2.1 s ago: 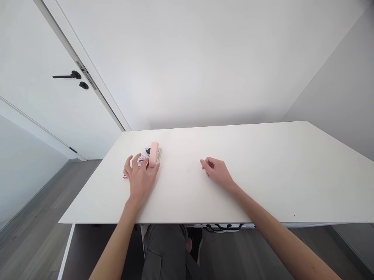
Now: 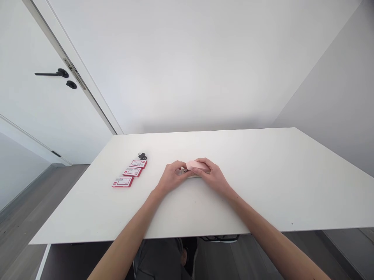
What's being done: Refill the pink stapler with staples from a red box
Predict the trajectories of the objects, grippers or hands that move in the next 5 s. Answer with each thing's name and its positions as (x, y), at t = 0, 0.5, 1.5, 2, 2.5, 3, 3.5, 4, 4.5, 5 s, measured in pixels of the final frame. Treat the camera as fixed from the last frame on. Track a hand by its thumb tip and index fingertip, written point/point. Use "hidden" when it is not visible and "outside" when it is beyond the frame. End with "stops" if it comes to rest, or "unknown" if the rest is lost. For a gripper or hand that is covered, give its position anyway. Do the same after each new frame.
pink stapler: (196, 169) (195, 169) (202, 171) (201, 174) (201, 175) (201, 175) (201, 178) (199, 187) stops
red and white staple box: (123, 182) (123, 182) (123, 182) (123, 182) (123, 182) (129, 188) (148, 194) (159, 194) (177, 197) (178, 198)
left hand: (194, 171)/(190, 172) (194, 172)/(191, 171) (194, 173)/(193, 168) (179, 160)/(181, 162) (149, 179)/(143, 169) (137, 188)/(125, 177) (153, 197)/(150, 189) (158, 201)/(157, 186) (177, 205)/(174, 192) (177, 206)/(175, 193)
right hand: (194, 168)/(194, 164) (196, 166)/(196, 163) (221, 151)/(217, 152) (229, 153)/(227, 153) (224, 159)/(222, 159) (222, 162)/(219, 161) (223, 162)/(220, 161) (223, 170)/(222, 183) (189, 203)/(190, 188) (189, 207)/(186, 191)

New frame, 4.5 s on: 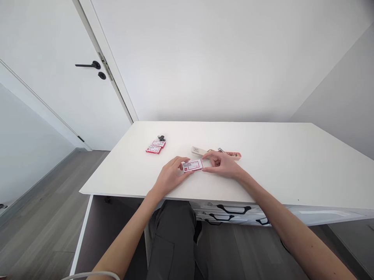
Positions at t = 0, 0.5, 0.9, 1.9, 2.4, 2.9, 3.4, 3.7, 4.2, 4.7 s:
red and white staple box: (192, 166) (193, 167) (192, 165) (189, 166) (188, 165) (190, 166) (191, 168) (191, 167) (187, 163) (180, 158)
left hand: (192, 172)/(190, 161) (193, 172)/(191, 162) (190, 170)/(189, 160) (189, 169)/(183, 152) (190, 169)/(185, 153) (191, 171)/(187, 155) (194, 174)/(190, 156) (194, 174)/(190, 156) (189, 168)/(184, 153) (182, 160)/(177, 151)
right hand: (203, 170)/(203, 161) (202, 174)/(199, 164) (203, 170)/(202, 162) (198, 178)/(199, 168) (198, 171)/(197, 168) (199, 169)/(198, 167) (201, 167)/(198, 169) (202, 167)/(200, 169) (202, 162)/(202, 165) (200, 167)/(201, 169)

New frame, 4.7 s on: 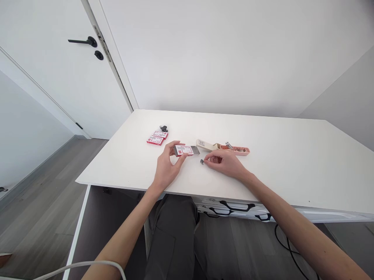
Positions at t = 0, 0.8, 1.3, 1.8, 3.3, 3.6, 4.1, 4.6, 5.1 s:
red and white staple box: (184, 150) (194, 156) (197, 159) (198, 159) (154, 150) (152, 147) stops
strip of metal staples: (202, 162) (201, 164) (201, 164) (201, 164) (201, 164) (201, 164) (201, 163) (215, 147) (233, 135)
left hand: (186, 153)/(181, 143) (194, 160)/(191, 150) (196, 164)/(194, 152) (196, 165)/(195, 152) (153, 154)/(153, 145) (150, 151)/(149, 139) (191, 155)/(199, 141) (193, 156)/(204, 148) (193, 157)/(202, 150)
right hand: (205, 161)/(206, 163) (208, 156)/(208, 164) (208, 158)/(211, 164) (208, 158)/(210, 164) (206, 161)/(207, 162) (205, 163)/(203, 160) (201, 163)/(202, 163) (217, 147)/(214, 147) (237, 132)/(229, 139)

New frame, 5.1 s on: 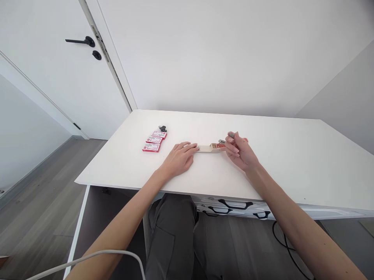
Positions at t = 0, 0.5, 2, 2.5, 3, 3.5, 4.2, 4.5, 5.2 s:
pink stapler: (216, 147) (216, 147) (210, 144) stops
strip of metal staples: (231, 135) (225, 134) (220, 138) (220, 139) (220, 140) (230, 136) (226, 137) (229, 136) (225, 135)
left hand: (192, 156)/(201, 150) (191, 156)/(200, 149) (187, 151)/(192, 144) stops
right hand: (234, 132)/(227, 139) (227, 135)/(225, 135) (221, 141)/(218, 140) (224, 139)/(220, 140) (221, 140)/(220, 141) (232, 134)/(229, 136) (229, 137)/(222, 134) (230, 136)/(225, 132) (226, 138)/(222, 133)

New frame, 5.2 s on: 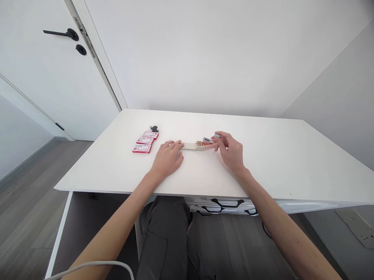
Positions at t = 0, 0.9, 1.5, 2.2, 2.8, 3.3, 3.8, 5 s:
pink stapler: (202, 145) (202, 145) (202, 145) (203, 144) (197, 148) (198, 147) (211, 144) (211, 144)
red and white staple box: (141, 149) (141, 149) (141, 149) (141, 149) (141, 149) (141, 149) (141, 149) (150, 132)
red and white staple box: (145, 141) (145, 141) (145, 141) (145, 141) (145, 141) (145, 141) (145, 141) (152, 136)
strip of metal staples: (217, 136) (210, 138) hidden hidden hidden hidden hidden hidden
left hand: (180, 153)/(185, 145) (181, 153)/(185, 145) (181, 153)/(185, 145) (183, 157)/(190, 145) (184, 157)/(191, 138) (181, 155)/(189, 138) (155, 151)/(146, 136) (157, 138)/(145, 128)
right hand: (218, 139)/(214, 134) (213, 138)/(208, 139) (219, 136)/(214, 134) (213, 138)/(211, 136) (205, 145)/(200, 146) (200, 151)/(200, 144) (208, 147)/(214, 139) (212, 154)/(217, 144)

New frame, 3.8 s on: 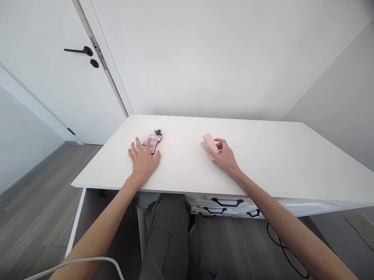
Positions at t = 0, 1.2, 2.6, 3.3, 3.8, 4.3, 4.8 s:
red and white staple box: (146, 149) (155, 135) (200, 149) stops
red and white staple box: (151, 143) (156, 139) (200, 155) (199, 159) stops
red and white staple box: (156, 138) (158, 141) (200, 158) (199, 161) stops
black binder clips: (158, 132) (158, 132) (158, 132) (158, 132) (158, 132) (192, 138) (200, 140)
left hand: (159, 152)/(151, 139) (161, 140)/(150, 131) (202, 160)/(193, 137) (199, 153)/(196, 143) (165, 139)/(159, 128) (181, 145)/(188, 130) (189, 145)/(198, 134)
right hand: (208, 149)/(214, 141) (211, 155)/(216, 145) (211, 154)/(210, 151) (212, 154)/(211, 155) (215, 151)/(213, 154) stops

